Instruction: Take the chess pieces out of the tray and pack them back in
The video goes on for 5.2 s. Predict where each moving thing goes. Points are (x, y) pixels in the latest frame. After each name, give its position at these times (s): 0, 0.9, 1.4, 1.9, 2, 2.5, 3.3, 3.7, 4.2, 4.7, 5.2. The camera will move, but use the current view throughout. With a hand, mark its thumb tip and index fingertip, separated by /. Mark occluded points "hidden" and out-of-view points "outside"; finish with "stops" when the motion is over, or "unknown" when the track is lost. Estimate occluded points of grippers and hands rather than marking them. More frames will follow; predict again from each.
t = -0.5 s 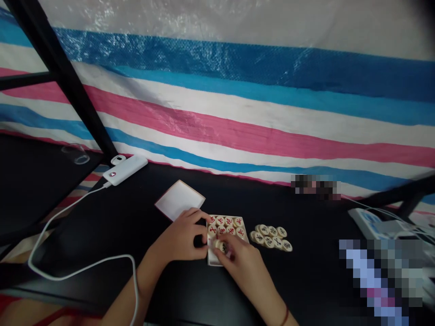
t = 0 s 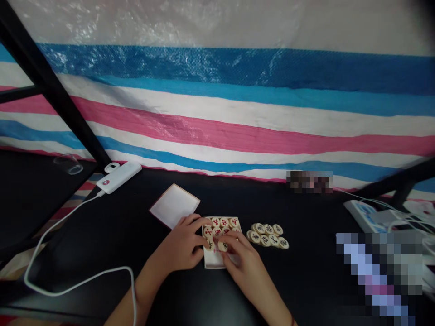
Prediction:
round wooden chess pieces, small stack: (258, 228) (256, 225) (255, 223) (254, 219) (249, 217) (224, 248) (222, 247) (220, 245) (220, 245) (220, 245) hidden
round wooden chess pieces, small stack: (268, 229) (268, 229) (268, 229) (268, 229) (268, 229) (268, 229) (268, 229) (268, 229) (267, 225) (251, 232) (241, 247)
left hand: (197, 247)/(211, 253) (214, 252)/(225, 234) (210, 248)/(226, 231) (210, 248)/(225, 230) (214, 254)/(225, 228) (219, 259)/(221, 245) (221, 258)/(226, 232) (216, 250)/(225, 240) (218, 250)/(228, 239) (226, 252)/(232, 241) (227, 259)/(235, 249)
right hand: (225, 250)/(215, 241) (257, 223)/(255, 217) (255, 225)/(251, 221) (252, 219)/(249, 215) (247, 220)/(244, 213) (224, 250)/(218, 245) (227, 255)/(219, 240) (236, 245)/(230, 237) (263, 228)/(258, 222) (252, 234)/(248, 225) (240, 250)/(235, 244)

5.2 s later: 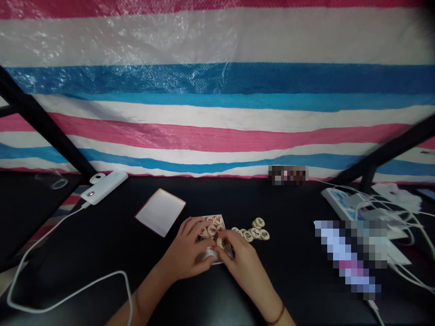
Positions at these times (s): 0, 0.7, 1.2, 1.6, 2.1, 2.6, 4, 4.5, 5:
round wooden chess pieces, small stack: (222, 243) (212, 243) (214, 240) (212, 235) (217, 234) (224, 239) (212, 235) stops
round wooden chess pieces, small stack: (258, 223) (258, 223) (256, 220) (240, 213) (240, 213) (235, 218) (222, 235) stops
round wooden chess pieces, small stack: (236, 232) (236, 232) (236, 232) (236, 232) (236, 232) hidden hidden (237, 234) (212, 222)
left hand: (209, 256)/(217, 245) (209, 246)/(217, 243) (219, 248)/(219, 221) (221, 248)/(219, 213) (221, 234)/(225, 228) (227, 244)/(224, 240) (206, 230)/(203, 238) (203, 227)/(200, 235) (206, 232)/(210, 214)
right hand: (221, 246)/(217, 241) (238, 234)/(235, 232) (253, 219)/(251, 213) (240, 211)/(238, 206) (237, 215)/(237, 209) (235, 220)/(233, 216) (221, 237)/(219, 236) (239, 239)/(234, 227) (214, 225)/(210, 217)

